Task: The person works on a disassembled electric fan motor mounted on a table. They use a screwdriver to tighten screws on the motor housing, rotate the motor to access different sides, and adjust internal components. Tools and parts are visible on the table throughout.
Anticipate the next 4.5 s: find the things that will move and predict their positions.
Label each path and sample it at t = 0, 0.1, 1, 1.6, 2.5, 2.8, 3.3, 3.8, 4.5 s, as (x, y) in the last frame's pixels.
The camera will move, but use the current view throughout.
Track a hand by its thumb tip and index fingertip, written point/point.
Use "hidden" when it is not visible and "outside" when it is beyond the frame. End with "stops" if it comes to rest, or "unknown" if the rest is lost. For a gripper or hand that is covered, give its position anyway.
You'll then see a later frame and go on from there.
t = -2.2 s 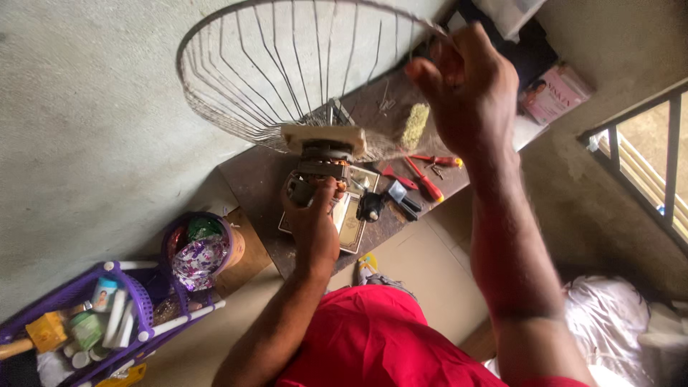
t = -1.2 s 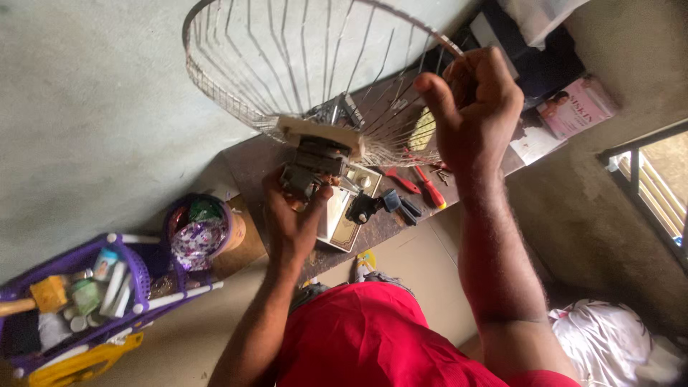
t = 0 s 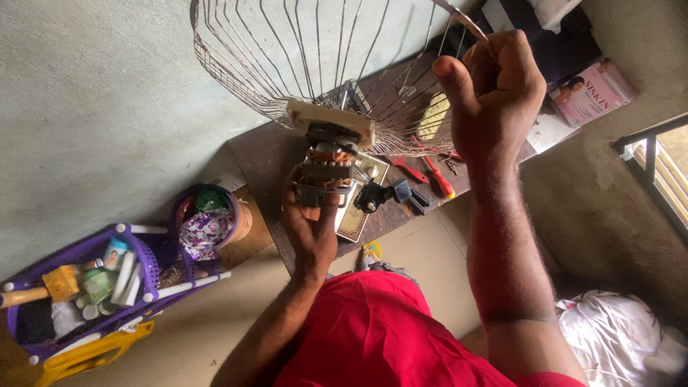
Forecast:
table fan with wire guard and exposed motor: (331, 129) (332, 130) (334, 127) (331, 128) (332, 124) (335, 112) (332, 112) (336, 127) (337, 124)
gray metal motor end cover: (321, 195) (326, 195) (318, 178) (316, 192) (318, 186) (317, 172) (316, 172) (309, 179) (322, 178)
left hand: (335, 195)/(305, 165) (339, 196)/(311, 165) (328, 186)/(298, 155) (317, 202)/(291, 161) (300, 199)/(291, 161) (299, 183)/(293, 147) (301, 176)/(288, 142) (319, 184)/(296, 157) (341, 180)/(304, 150)
right hand: (439, 72)/(476, 73) (440, 71)/(479, 73) (448, 68)/(483, 78) (440, 71)/(479, 76) (446, 76)/(485, 80) (453, 59)/(488, 72) (442, 62)/(477, 67) (350, 180)/(356, 158) (358, 182)/(362, 157)

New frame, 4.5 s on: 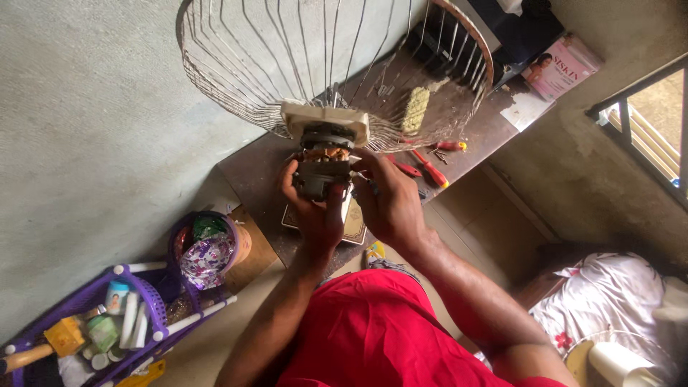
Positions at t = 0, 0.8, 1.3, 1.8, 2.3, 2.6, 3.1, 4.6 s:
table fan with wire guard and exposed motor: (326, 131) (322, 132) (322, 132) (321, 136) (324, 135) (324, 136) (323, 135) (312, 136)
gray metal motor end cover: (319, 187) (344, 187) (358, 169) (365, 155) (370, 149) (371, 145) (365, 144) (368, 159)
left hand: (338, 186)/(296, 162) (209, 198)/(179, 176) (193, 187)/(212, 169) (228, 151)/(258, 122) (299, 145)/(313, 122) (293, 151)/(310, 124) (288, 153)/(302, 128) (288, 151)/(302, 130)
right hand: (356, 185)/(356, 160) (329, 203)/(362, 159) (334, 182)/(371, 140) (351, 172)/(371, 126) (354, 169)/(373, 135) (362, 167)/(377, 133) (350, 157)/(365, 140) (368, 185)/(385, 156)

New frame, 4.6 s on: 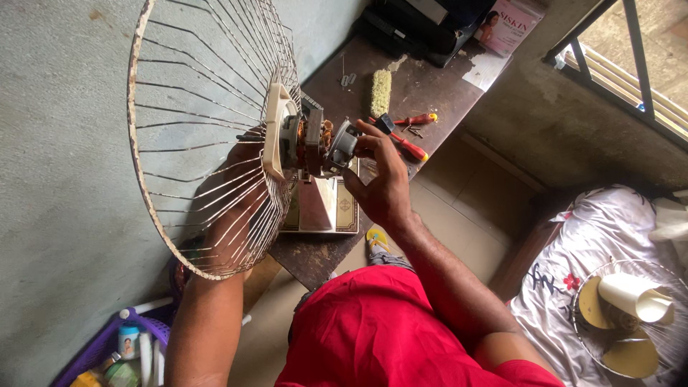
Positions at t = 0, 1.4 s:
left hand: (263, 155)/(273, 132) (267, 141)/(279, 124)
right hand: (349, 171)/(358, 139) (354, 156)/(355, 129)

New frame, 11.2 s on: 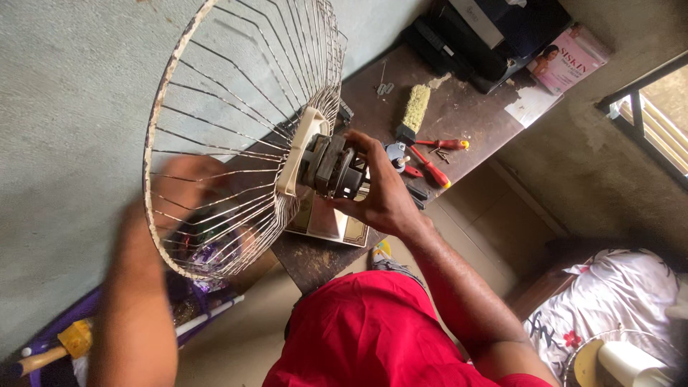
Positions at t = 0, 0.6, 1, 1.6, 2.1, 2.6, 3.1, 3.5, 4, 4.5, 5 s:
table fan with wire guard and exposed motor: (306, 154) (306, 157) (307, 153) (309, 153) (307, 151) (303, 152) (302, 153) (296, 151) (291, 149) (283, 152) (295, 157)
gray metal motor end cover: (350, 176) (350, 177) (351, 173) (352, 172) (348, 167) (345, 169) (345, 168) (339, 167) (333, 163) (324, 164) (335, 171)
left hand: (184, 152)/(193, 154) (333, 233)/(310, 187) (327, 202)/(305, 172) (319, 201)/(307, 173) (323, 199)/(304, 171) (321, 202)/(303, 173) (325, 192)/(302, 173) (321, 185)/(299, 165) (323, 183)/(297, 163) (319, 185)/(290, 167) (315, 188)/(301, 169)
right hand: (330, 203)/(351, 134) (332, 201)/(347, 143) (332, 200)/(346, 141) (331, 198)/(345, 137) (328, 192)/(341, 132) (325, 202)/(341, 118) (329, 196)/(343, 135) (329, 197)/(343, 135) (326, 192)/(335, 134) (317, 188)/(327, 133) (326, 198)/(339, 136)

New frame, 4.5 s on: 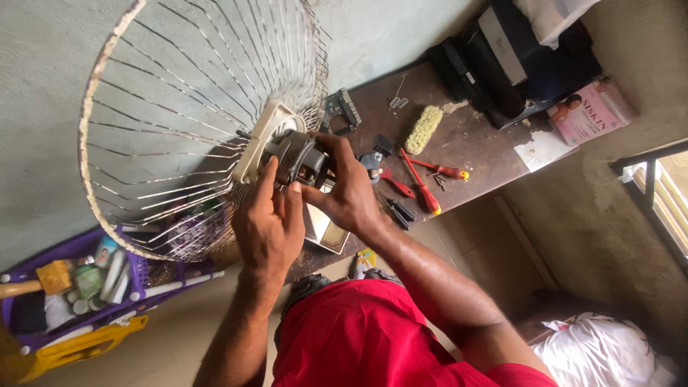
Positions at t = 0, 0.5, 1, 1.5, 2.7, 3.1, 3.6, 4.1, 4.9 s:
table fan with wire guard and exposed motor: (271, 145) (282, 153) (279, 148) (274, 147) (277, 154) (274, 154) (275, 147) (275, 138) (287, 130)
left hand: (297, 185)/(275, 161) (294, 187)/(285, 166) (290, 189)/(281, 163) (299, 189)/(279, 163) (298, 194)/(280, 169) (294, 192)/(273, 167) (293, 187)/(274, 163) (295, 181)/(274, 154) (312, 186)/(280, 147)
right hand: (296, 187)/(320, 136) (305, 199)/(331, 141) (301, 201)/(320, 140) (300, 197)/(319, 129) (320, 175)/(297, 139) (318, 173)/(297, 140) (321, 166)/(299, 136) (323, 160)/(302, 128) (326, 158)/(318, 128)

